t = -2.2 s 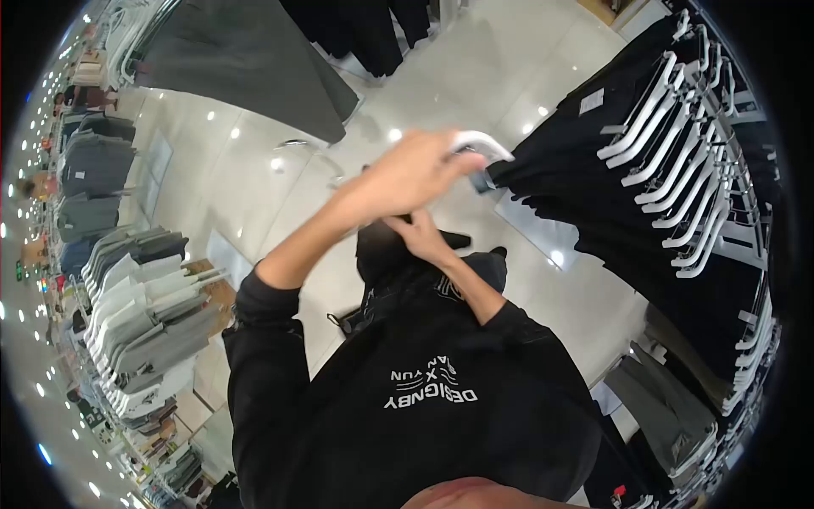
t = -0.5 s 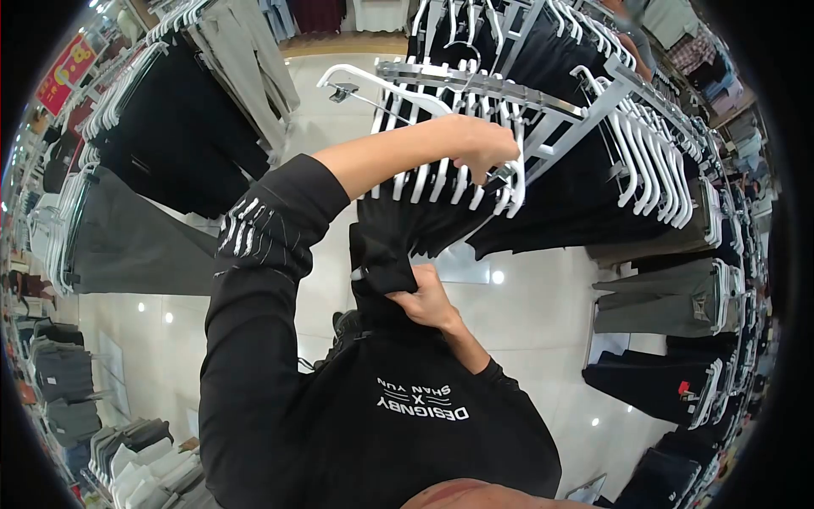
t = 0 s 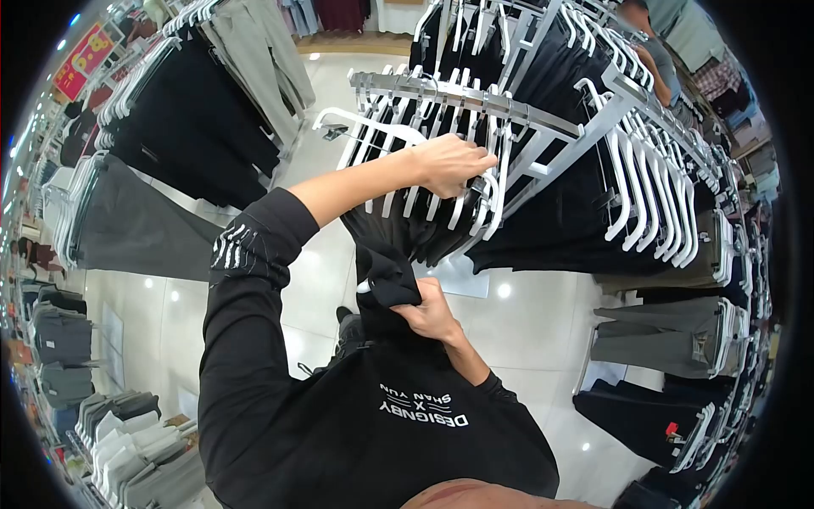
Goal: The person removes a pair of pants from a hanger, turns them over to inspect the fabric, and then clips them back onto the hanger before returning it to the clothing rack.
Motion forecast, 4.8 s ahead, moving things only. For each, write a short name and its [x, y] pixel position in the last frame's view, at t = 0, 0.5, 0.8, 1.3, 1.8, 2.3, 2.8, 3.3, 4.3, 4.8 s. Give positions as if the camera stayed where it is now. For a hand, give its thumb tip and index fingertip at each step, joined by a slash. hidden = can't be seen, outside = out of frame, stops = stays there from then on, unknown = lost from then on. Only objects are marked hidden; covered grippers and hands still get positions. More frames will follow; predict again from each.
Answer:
black pants: [388, 282] [403, 257] [401, 245] [358, 248] [256, 244] [260, 283] [266, 283] [318, 251] [366, 252] [325, 294]
white clip hanger: [410, 135] [403, 126] [431, 112] stops
left hand: [457, 181]/[477, 165] [441, 163]/[486, 140] [382, 188]/[392, 153] [330, 224]/[336, 212] [181, 229]/[178, 191] [157, 281]/[168, 274] [203, 287]/[183, 254] [245, 275]/[249, 244] [311, 270]/[311, 252] [272, 307]/[274, 307]
right hand: [386, 302]/[386, 295] [401, 275]/[401, 264] [403, 263]/[401, 257] [357, 293]/[355, 259] [384, 249]/[369, 233] [358, 250]/[342, 239] [317, 239]/[323, 221] [376, 200]/[393, 177] [369, 212]/[386, 184] [408, 297]/[393, 281]

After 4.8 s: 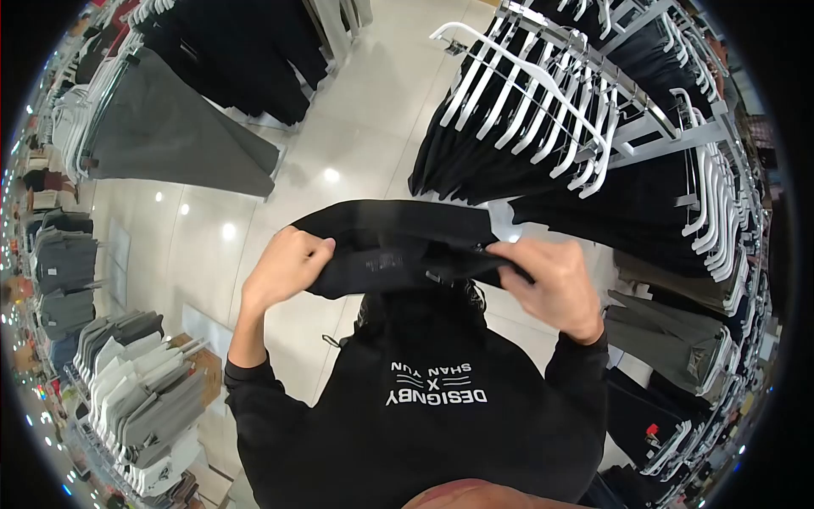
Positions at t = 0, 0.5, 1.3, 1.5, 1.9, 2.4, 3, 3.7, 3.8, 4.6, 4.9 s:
black pants: [404, 244] [439, 258] [431, 232] [421, 225] [435, 234] [452, 229] [427, 213] [437, 195] [433, 194] [442, 223] [437, 219]
left hand: [328, 246]/[327, 245] [429, 246]/[428, 233] [396, 194]/[405, 187] [396, 175]/[394, 172] [429, 195]/[419, 191] [456, 252]/[430, 215] [460, 232]/[436, 225] [378, 223]/[384, 216] [380, 248]/[389, 243] [406, 203]/[424, 197] [415, 210]/[430, 201]
right hand: [504, 268]/[498, 250] [480, 286]/[476, 265] [462, 247]/[464, 233] [451, 249]/[455, 238] [453, 231]/[458, 218] [480, 212]/[489, 203] [461, 206]/[475, 194] [530, 175]/[526, 160] [529, 172]/[525, 158] [475, 277]/[484, 202] [476, 219]/[478, 198]

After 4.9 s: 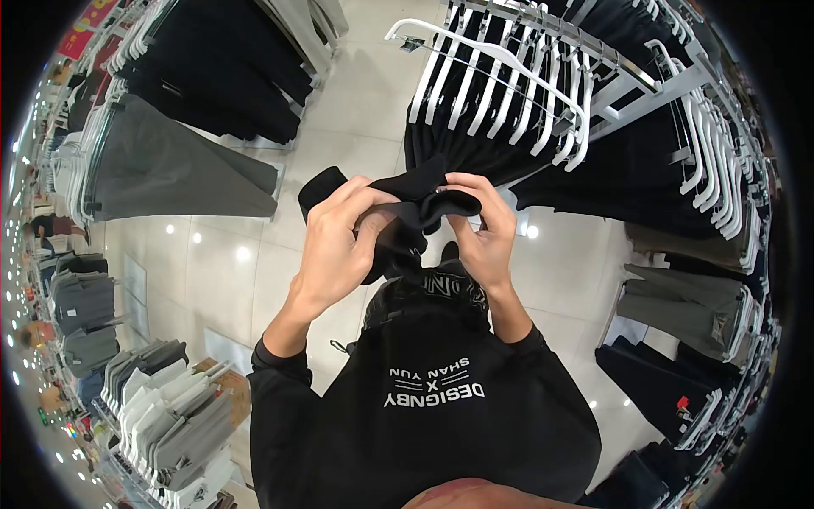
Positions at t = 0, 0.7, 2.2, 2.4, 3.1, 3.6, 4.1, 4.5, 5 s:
black pants: [404, 219] [395, 233] [424, 192] [410, 177] [371, 198] [413, 237] [411, 244] [410, 256] [411, 236]
left hand: [380, 214]/[391, 203] [380, 226]/[394, 215] [307, 236]/[297, 235] [271, 202]/[267, 202] [271, 196]/[228, 177] [409, 264]/[397, 240] [411, 271]/[401, 257] [403, 290]/[396, 277] [387, 273]/[376, 267]
right hand: [447, 213]/[444, 192] [416, 245]/[420, 230] [544, 101]/[546, 98] [556, 90]/[558, 84] [476, 157]/[483, 156] [430, 241]/[433, 232] [436, 260]/[437, 238] [427, 286]/[412, 260] [442, 237]/[440, 223]

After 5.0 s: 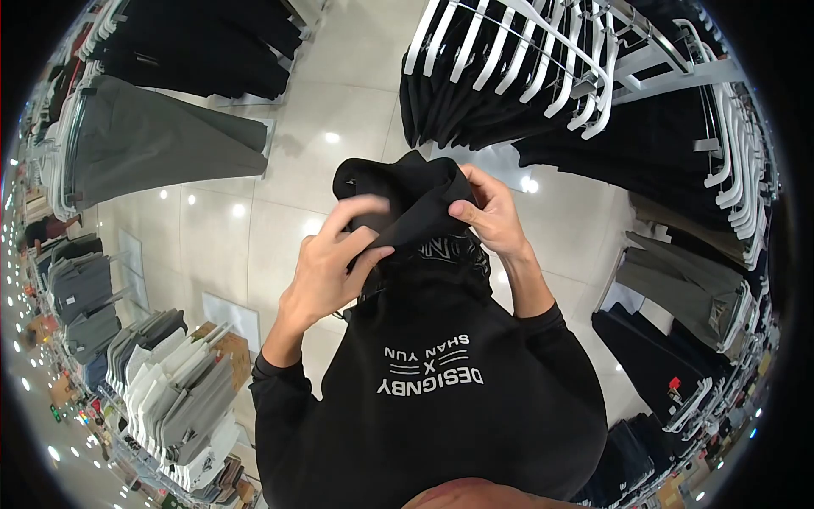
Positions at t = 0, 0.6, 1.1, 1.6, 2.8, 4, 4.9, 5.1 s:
black pants: [410, 206] [412, 214] [401, 192] [409, 203] [426, 205] [436, 205] [428, 204] [428, 206]
left hand: [382, 248]/[370, 242] [383, 249]/[371, 238] [408, 249]/[413, 240] [410, 241]/[416, 234] [427, 224]/[418, 183] [426, 225]/[435, 204] [425, 222]/[428, 196] [426, 225]/[425, 194]
right hand: [446, 209]/[444, 192] [457, 211]/[451, 208] [433, 195]/[440, 181] [437, 222]/[432, 204] [453, 213]/[459, 190] [443, 229]/[451, 188] [440, 220]/[455, 204] [433, 227]/[439, 207]

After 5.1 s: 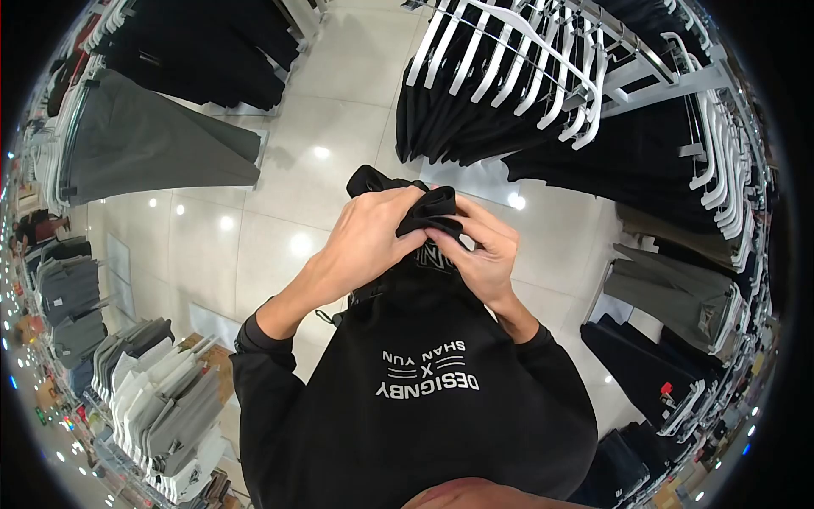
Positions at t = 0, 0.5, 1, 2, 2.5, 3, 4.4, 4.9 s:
black pants: [426, 213] [418, 229] [410, 230] [415, 223] [428, 216] [427, 207] [414, 207] [416, 217]
left hand: [424, 231]/[424, 201] [419, 260]/[427, 219] [400, 267]/[418, 230] [407, 241]/[409, 225] [424, 237]/[417, 191] [408, 217]/[419, 178] [414, 222]/[401, 215] [423, 240]/[419, 213]
right hand: [430, 233]/[437, 213] [431, 254]/[413, 241] [440, 260]/[406, 254] [427, 236]/[437, 212] [444, 219]/[448, 204] [446, 199]/[455, 183] [432, 216]/[437, 211] [436, 233]/[421, 237]

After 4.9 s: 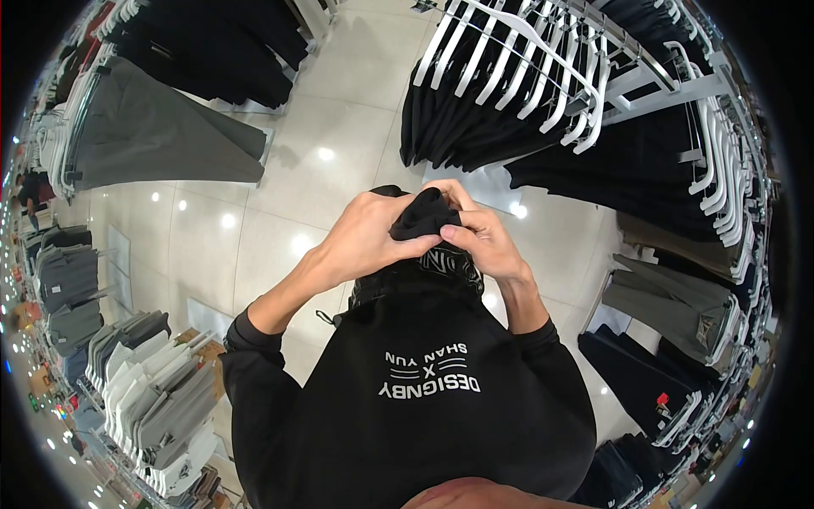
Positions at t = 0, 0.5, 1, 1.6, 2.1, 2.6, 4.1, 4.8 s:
black pants: [422, 216] [413, 217] [421, 214] [458, 201] [432, 213] [412, 210] [451, 257] [448, 258]
white clip hanger: [521, 25] [521, 25] [521, 25] [521, 25] [521, 25] [506, 15] [357, 134] [362, 155]
left hand: [429, 239]/[425, 213] [424, 231]/[415, 222] [415, 223]/[401, 200] [463, 215]/[460, 192] [435, 211]/[433, 201] [431, 210]/[417, 204] [462, 266]/[430, 254] [456, 267]/[436, 261]
right hand: [442, 233]/[427, 237] [427, 224]/[417, 209] [447, 197]/[449, 197] [464, 198]/[469, 186] [567, 121]/[589, 102] [571, 90]/[579, 106] [478, 191]/[475, 199] [473, 204]/[482, 213]

